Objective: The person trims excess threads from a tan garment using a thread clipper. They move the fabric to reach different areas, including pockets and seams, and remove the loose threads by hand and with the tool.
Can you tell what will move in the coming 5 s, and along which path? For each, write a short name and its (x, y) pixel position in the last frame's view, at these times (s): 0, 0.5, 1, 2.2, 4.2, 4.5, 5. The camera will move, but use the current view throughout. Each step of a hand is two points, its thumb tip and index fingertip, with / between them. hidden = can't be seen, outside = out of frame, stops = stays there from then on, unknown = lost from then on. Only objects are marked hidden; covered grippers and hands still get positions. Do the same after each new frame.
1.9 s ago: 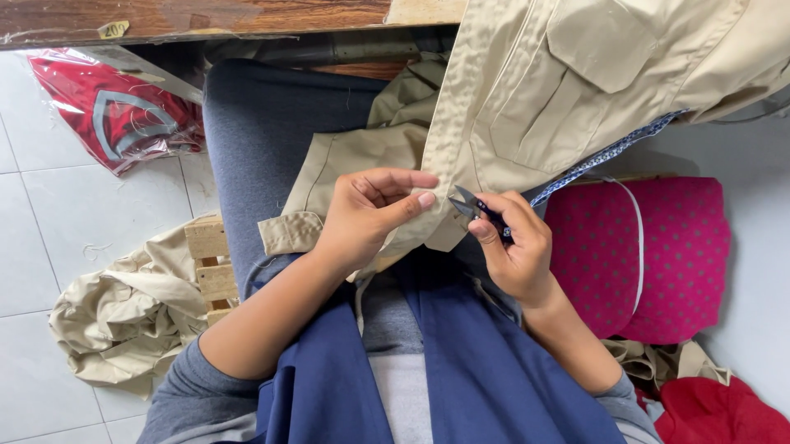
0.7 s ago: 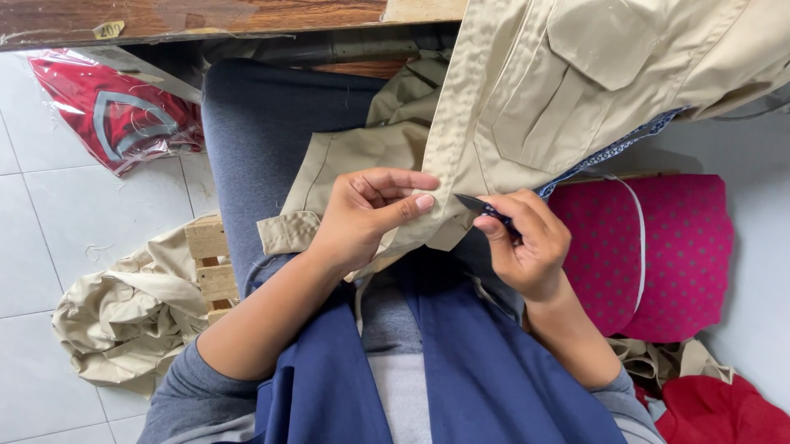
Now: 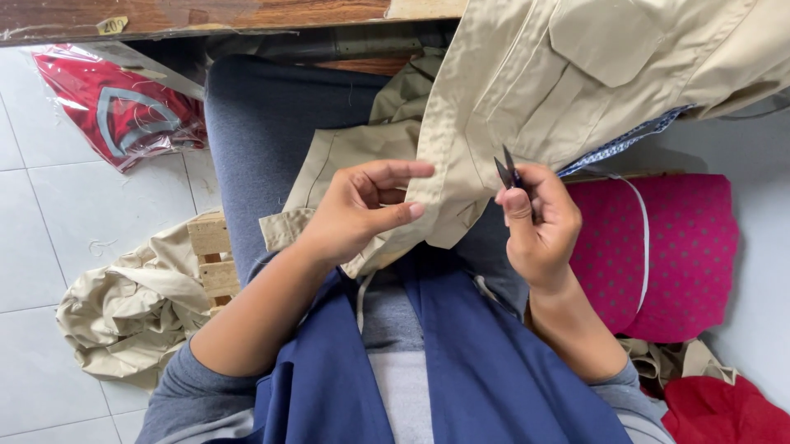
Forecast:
tan shirt with flap pocket: (543, 94) (535, 102) (534, 99) (531, 101) (551, 155) (523, 143) (520, 116)
dark blue thread clipper with lanyard: (513, 180) (480, 202) (465, 230) (457, 258) hidden outside outside
left hand: (423, 212)/(428, 168) (411, 198)/(427, 176) (398, 247)/(426, 171) (378, 244)/(416, 154) (282, 307)/(324, 246) (302, 266)/(303, 199) (411, 219)/(424, 180)
right hand: (514, 188)/(508, 175) (443, 203)/(474, 171) (452, 240)/(466, 212) (451, 268)/(457, 247) outside outside outside

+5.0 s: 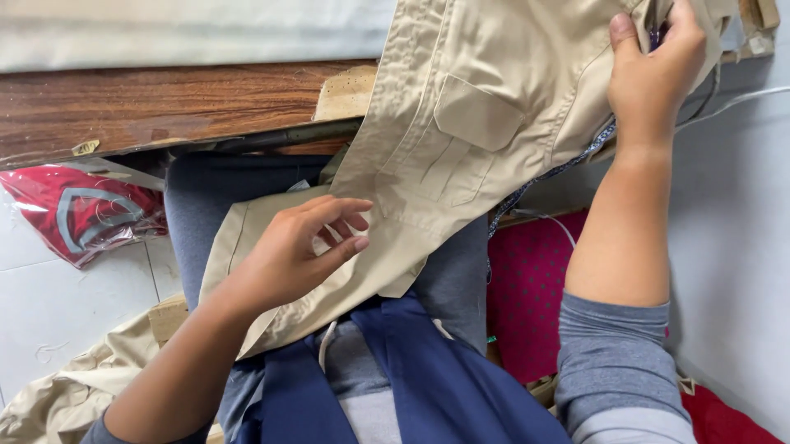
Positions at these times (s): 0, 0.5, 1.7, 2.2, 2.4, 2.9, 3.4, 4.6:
tan shirt with flap pocket: (444, 154) (488, 123) (439, 127) stops
dark blue thread clipper with lanyard: (655, 35) (550, 144) (485, 188) (467, 198) (462, 208) (452, 200) (452, 208) (453, 208)
left hand: (363, 242)/(371, 210) (475, 155)/(459, 138) (410, 144)/(368, 130) (370, 147)/(356, 139) (366, 144)/(353, 135) stops
right hand: (617, 19)/(644, 28) (525, 126)/(536, 126) (456, 176)/(466, 156) (465, 202)/(473, 166) (450, 208)/(464, 179) (446, 200)/(456, 180) (447, 210)/(456, 190) (450, 211)/(459, 195)

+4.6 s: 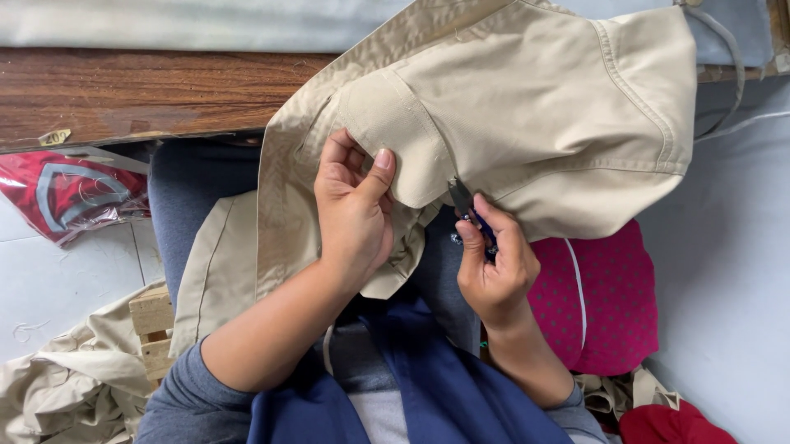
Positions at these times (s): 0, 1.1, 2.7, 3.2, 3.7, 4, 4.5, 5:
tan shirt with flap pocket: (454, 130) (454, 135) (408, 119) (240, 48) (362, 130) (378, 121) (405, 106) (412, 101)
dark blue thread clipper with lanyard: (470, 215) (472, 218) hidden hidden hidden (506, 233) (416, 191) (417, 185)
left hand: (380, 145)/(368, 134) (382, 148)/(370, 135) (366, 105)/(342, 79) unknown

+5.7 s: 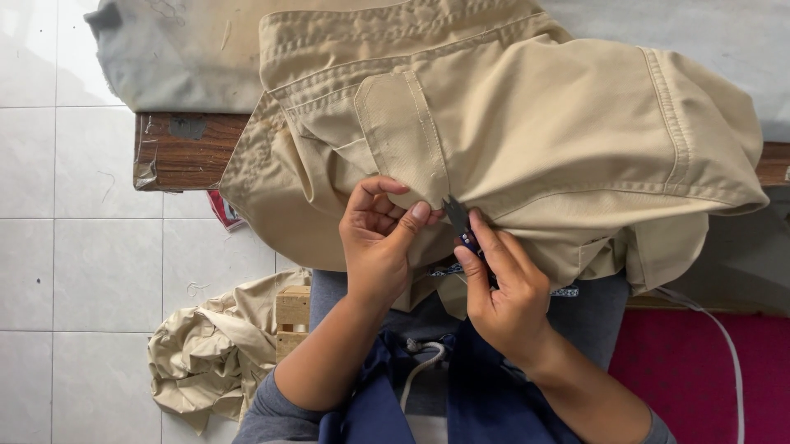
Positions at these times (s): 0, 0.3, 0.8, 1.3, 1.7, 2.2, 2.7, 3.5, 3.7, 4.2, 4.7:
tan shirt with flap pocket: (475, 148) (476, 149) (475, 147) (478, 148) (479, 147) (480, 145) (484, 149) (484, 149) (485, 149) (487, 150) (495, 149)
dark blue thread clipper with lanyard: (464, 229) (461, 230) (475, 229) (467, 212) (467, 212) (460, 186) (457, 184) (456, 191) (458, 188) (469, 190) (484, 189)
left hand: (424, 204)/(404, 191) (422, 203)/(401, 190) (422, 204)/(383, 177) (427, 209)/(385, 174) (429, 212)/(388, 175) (428, 213)/(390, 176) (429, 219)/(391, 183) (428, 222)/(390, 187) stops
right hand: (463, 243)/(468, 212) (463, 244)/(469, 213) (464, 240)/(485, 208) (458, 217)/(472, 204) (460, 218)/(471, 206) (454, 191)/(469, 176) (450, 193)/(462, 181) (451, 196)/(460, 186) (452, 192)/(460, 184) (461, 192)/(471, 185) (472, 190)/(483, 175)

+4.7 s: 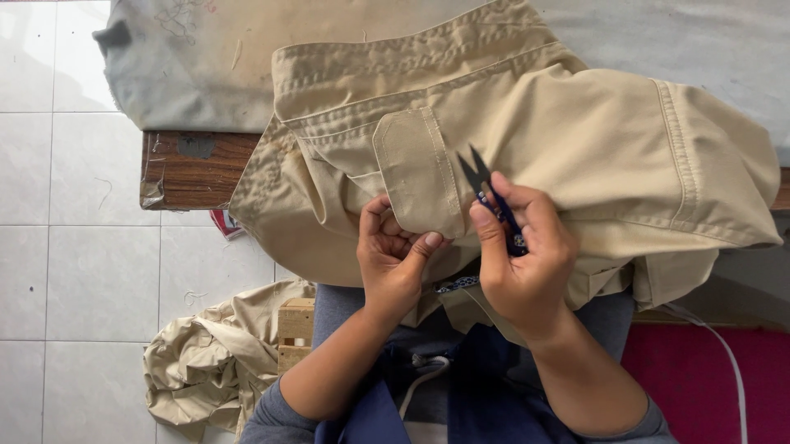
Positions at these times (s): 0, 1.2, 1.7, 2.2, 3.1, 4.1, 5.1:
tan shirt with flap pocket: (500, 158) (546, 158) (512, 145) (505, 150) (505, 152) (497, 144) (464, 198)
dark blue thread clipper with lanyard: (491, 199) (481, 150) (479, 191) (470, 202) (491, 203) (459, 187) (451, 159)
left hand: (435, 233)/(398, 197) (423, 140)/(413, 97) (412, 149)/(410, 137) (422, 187)/(415, 118) (425, 187)/(422, 120) (414, 187)/(425, 99) (419, 188)/(430, 101)
right hand: (479, 199)/(490, 184) (465, 156)/(475, 126) (471, 198)/(482, 177) (465, 208)/(478, 190) (485, 203)/(495, 189) (453, 191)/(463, 165) (476, 142)/(444, 144)

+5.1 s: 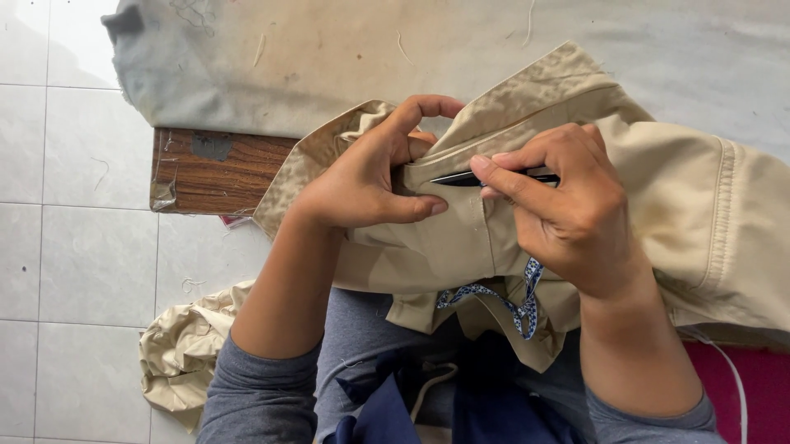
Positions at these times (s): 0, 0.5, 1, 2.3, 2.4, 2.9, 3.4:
dark blue thread clipper with lanyard: (481, 179) (480, 181) (475, 179) (518, 170) (511, 171) (494, 171) (492, 173)
left hand: (447, 209)/(463, 116) (449, 213)/(464, 117) (448, 218)/(465, 115) (447, 195)/(464, 92) stops
right hand: (508, 162)/(476, 164) (504, 164)/(476, 166) (507, 163)/(469, 163) (534, 161)/(521, 152) (526, 163)/(512, 152) (516, 156)/(492, 157) (513, 157)/(487, 158)

